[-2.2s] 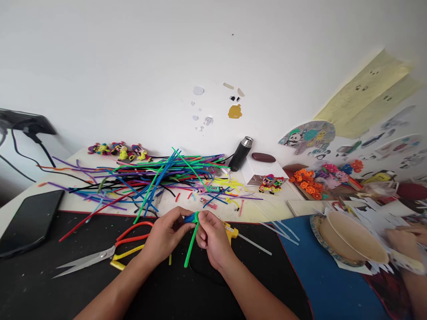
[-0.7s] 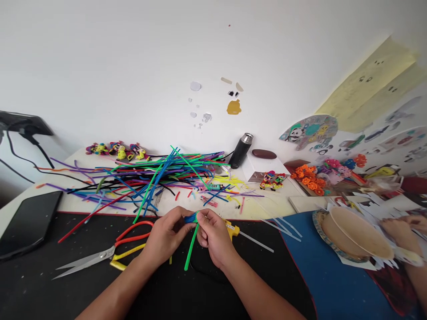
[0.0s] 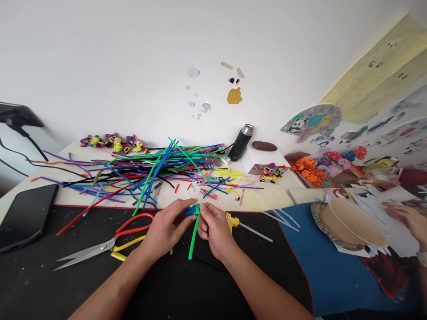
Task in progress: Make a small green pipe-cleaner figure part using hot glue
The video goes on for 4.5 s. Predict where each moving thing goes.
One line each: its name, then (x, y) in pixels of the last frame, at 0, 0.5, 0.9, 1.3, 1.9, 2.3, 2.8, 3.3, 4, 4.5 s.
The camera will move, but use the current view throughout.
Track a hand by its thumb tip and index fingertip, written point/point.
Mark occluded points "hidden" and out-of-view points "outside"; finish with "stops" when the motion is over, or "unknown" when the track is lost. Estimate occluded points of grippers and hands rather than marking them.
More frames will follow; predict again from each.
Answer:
left hand: (192, 215)/(196, 202) (190, 211)/(193, 201) (189, 210)/(193, 201) (189, 210)/(192, 200) (188, 212)/(194, 202) (191, 214)/(195, 208) (194, 218)/(197, 217) (195, 219)/(195, 211) (195, 218)/(197, 212) (191, 211)/(191, 204)
right hand: (200, 203)/(202, 216) (200, 208)/(198, 215) (195, 213)/(196, 213) (196, 214)/(198, 209) (190, 218)/(189, 219) (192, 211)/(194, 215) (190, 207)/(193, 210) (191, 203)/(196, 207) (199, 202)/(201, 208) (229, 216)/(227, 224)

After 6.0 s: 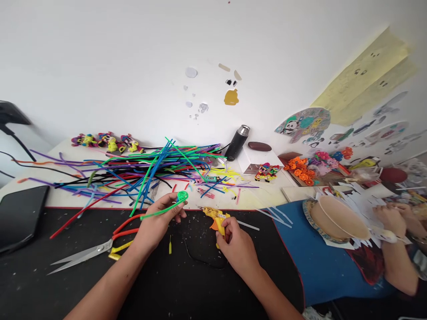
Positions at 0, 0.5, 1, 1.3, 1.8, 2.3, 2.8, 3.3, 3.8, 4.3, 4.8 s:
green and blue pipe-cleaner piece: (182, 197) (177, 197) (193, 211) (191, 209) (188, 206) (193, 211) (195, 215) (180, 203) (173, 196) (172, 195) (177, 198)
yellow hot glue gun: (218, 220) (221, 220) (208, 209) (200, 203) (201, 200) (200, 193) (200, 191) (213, 188) (213, 198) (209, 213) (212, 209)
left hand: (187, 202)/(185, 201) (186, 203)/(180, 202) (199, 220)/(196, 216) (200, 218)/(195, 212) (198, 216)/(191, 211) (199, 219)/(195, 215) (200, 222)/(199, 223) (190, 207)/(184, 206) (182, 199)/(181, 197) (180, 198)/(176, 197) (188, 204)/(182, 201)
right hand: (219, 233)/(223, 229) (222, 225)/(227, 224) (211, 212)/(216, 210) (198, 206)/(204, 207) (204, 202)/(209, 203) (200, 205)/(208, 209) (198, 204)/(203, 205) (214, 195)/(214, 203) (218, 205)/(208, 209) (205, 217)/(194, 224) (205, 214)/(194, 219)

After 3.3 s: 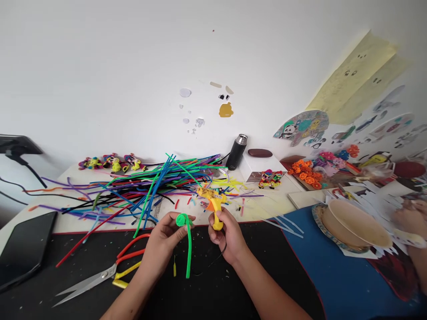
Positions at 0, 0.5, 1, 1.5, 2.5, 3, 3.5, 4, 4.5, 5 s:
green and blue pipe-cleaner piece: (182, 220) (175, 214) (174, 213) (180, 215) (183, 216) stops
yellow hot glue gun: (213, 204) (213, 215) (211, 231) (212, 227) (214, 227) stops
left hand: (192, 225)/(186, 223) (183, 217)/(183, 213) (182, 216)/(179, 214) (190, 221)/(184, 217) (188, 220)/(189, 212) (186, 219)/(187, 215) (186, 219)/(187, 217) (188, 218)/(191, 221) (187, 219)/(188, 218) (188, 220)/(187, 219)
right hand: (216, 210)/(217, 217) (219, 221)/(211, 225) (208, 234)/(198, 242) (208, 231)/(198, 237) (209, 230)/(201, 244) (210, 228)/(204, 244) (209, 228)/(206, 250) (209, 226)/(210, 254) (208, 228)/(212, 258) (208, 229)/(212, 260)

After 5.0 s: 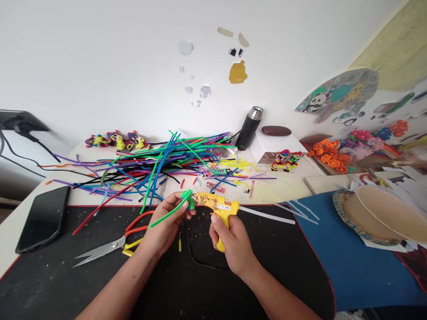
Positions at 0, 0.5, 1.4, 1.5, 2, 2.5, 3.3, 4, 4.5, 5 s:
green and blue pipe-cleaner piece: (187, 197) (186, 197) (184, 196) (183, 196) (183, 196) (184, 195) (188, 196) (178, 190) (179, 192) (186, 196)
yellow hot glue gun: (222, 211) (221, 210) (220, 211) (220, 210) (221, 211) (221, 210) (222, 209) (229, 212) (226, 220) (224, 225)
left hand: (190, 202)/(190, 200) (189, 201)/(188, 199) (188, 200)/(185, 198) (188, 201)/(185, 198) (187, 199)/(184, 198) (187, 199)/(185, 199) (188, 200)/(188, 200) (181, 194)/(178, 193) (180, 196)/(180, 196) (185, 196)/(186, 195)
right hand: (212, 212)/(216, 242) (211, 213)/(215, 241) (210, 215)/(216, 245) (210, 215)/(216, 245) (211, 216)/(216, 244) (212, 214)/(217, 242) (212, 212)/(217, 240) (225, 211)/(219, 222) (220, 219)/(217, 232) (226, 236)/(237, 249)

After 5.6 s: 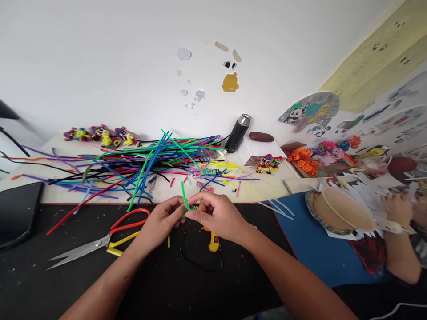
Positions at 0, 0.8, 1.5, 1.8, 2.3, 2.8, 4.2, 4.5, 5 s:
green and blue pipe-cleaner piece: (188, 209) (196, 212) (197, 213) (196, 214) (196, 214) (196, 215) (188, 203) (186, 201) (183, 200)
left hand: (194, 206)/(190, 211) (194, 210)/(197, 212) (197, 219)/(195, 213) (198, 219)/(195, 214) (197, 219)/(194, 213) (197, 220)/(194, 215) (191, 206)/(186, 204) (186, 202)/(183, 202) (184, 202)/(181, 203)
right hand: (184, 214)/(186, 206) (186, 197)/(198, 206) (186, 193)/(198, 205) (185, 193)/(198, 204) (190, 192)/(202, 202) (190, 191)/(200, 204) (191, 203)/(193, 205) (194, 195)/(192, 204) (187, 195)/(189, 202)

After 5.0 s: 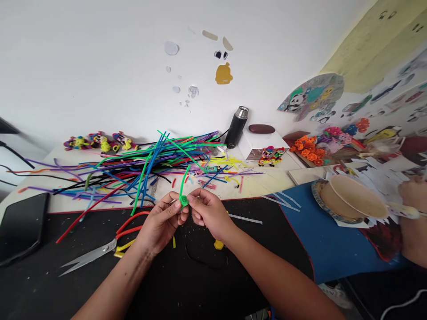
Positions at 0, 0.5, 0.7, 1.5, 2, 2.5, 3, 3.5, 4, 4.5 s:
green and blue pipe-cleaner piece: (183, 201) (182, 200) (183, 200) (193, 219) (193, 218) (191, 211) (194, 210) stops
left hand: (184, 203)/(182, 204) (181, 201)/(180, 204) (182, 201)/(182, 204) (194, 215)/(191, 220) (194, 215)/(195, 219) (190, 206)/(193, 213) (194, 204)/(192, 214) (195, 207)/(197, 204) (196, 207)/(197, 206) (196, 210)/(197, 207)
right hand: (186, 196)/(190, 202) (187, 199)/(189, 202) (185, 200)/(189, 202) (197, 207)/(192, 202) (195, 210)/(189, 211) (194, 215)/(189, 207) (195, 212)/(193, 208) (197, 210)/(194, 206) (196, 211)/(195, 208) (197, 211)/(197, 210)

